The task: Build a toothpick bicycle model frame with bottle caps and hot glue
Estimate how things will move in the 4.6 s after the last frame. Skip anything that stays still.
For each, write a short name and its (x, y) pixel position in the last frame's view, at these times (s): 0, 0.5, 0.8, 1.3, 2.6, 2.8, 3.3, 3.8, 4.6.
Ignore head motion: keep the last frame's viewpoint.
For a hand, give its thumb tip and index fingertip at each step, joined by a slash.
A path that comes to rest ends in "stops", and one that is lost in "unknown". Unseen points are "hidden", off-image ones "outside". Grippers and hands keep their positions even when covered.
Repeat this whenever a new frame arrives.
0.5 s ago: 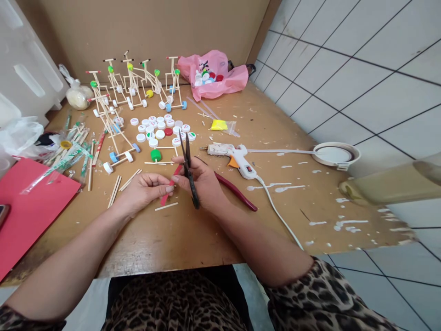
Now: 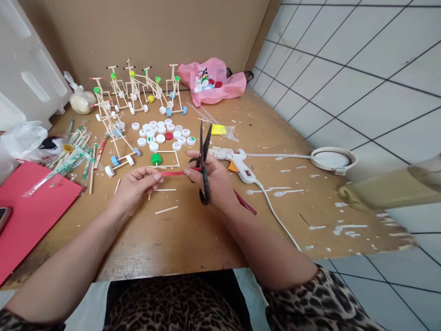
red paper strip: (174, 174) (168, 171) (161, 176) (175, 176) (155, 175) (154, 175) (156, 178) stops
dark-handled scissors: (204, 165) (196, 172) (189, 179) (204, 167) (197, 177) (192, 181) (191, 184) stops
left hand: (166, 176)/(160, 177) (162, 169)/(162, 171) (166, 175)/(165, 174) (171, 181)/(166, 184) (164, 171)/(157, 170) (165, 171)/(158, 170) (164, 173)/(160, 169) (164, 172)/(159, 172) (167, 174)/(160, 174)
right hand: (179, 171)/(185, 156) (173, 175)/(178, 161) (166, 181)/(172, 168) (181, 169)/(187, 153) (186, 183)/(179, 170) (185, 186)/(174, 173) (185, 186)/(172, 177) (184, 186)/(172, 182) (178, 190)/(172, 185)

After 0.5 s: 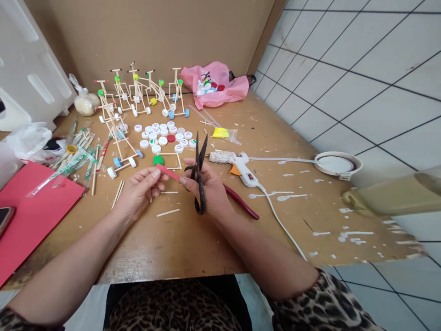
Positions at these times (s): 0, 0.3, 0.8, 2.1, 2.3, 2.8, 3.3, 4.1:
red paper strip: (170, 174) (163, 178) (178, 179) (157, 178) (157, 178) (159, 180) stops
dark-handled scissors: (198, 175) (191, 182) (207, 170) (199, 179) (194, 184) (193, 187) stops
left hand: (165, 172)/(164, 173) (168, 177)/(167, 176) (174, 184)/(168, 186) (167, 173)/(160, 172) (167, 174)/(160, 173) (166, 175)/(162, 172) (167, 174)/(162, 175) (170, 177)/(162, 176)
right hand: (176, 178)/(180, 164) (168, 184)/(174, 170) (183, 172)/(190, 156) (188, 186)/(181, 173) (187, 189)/(176, 175) (187, 189)/(174, 180) (186, 189)/(174, 184) (180, 193)/(174, 187)

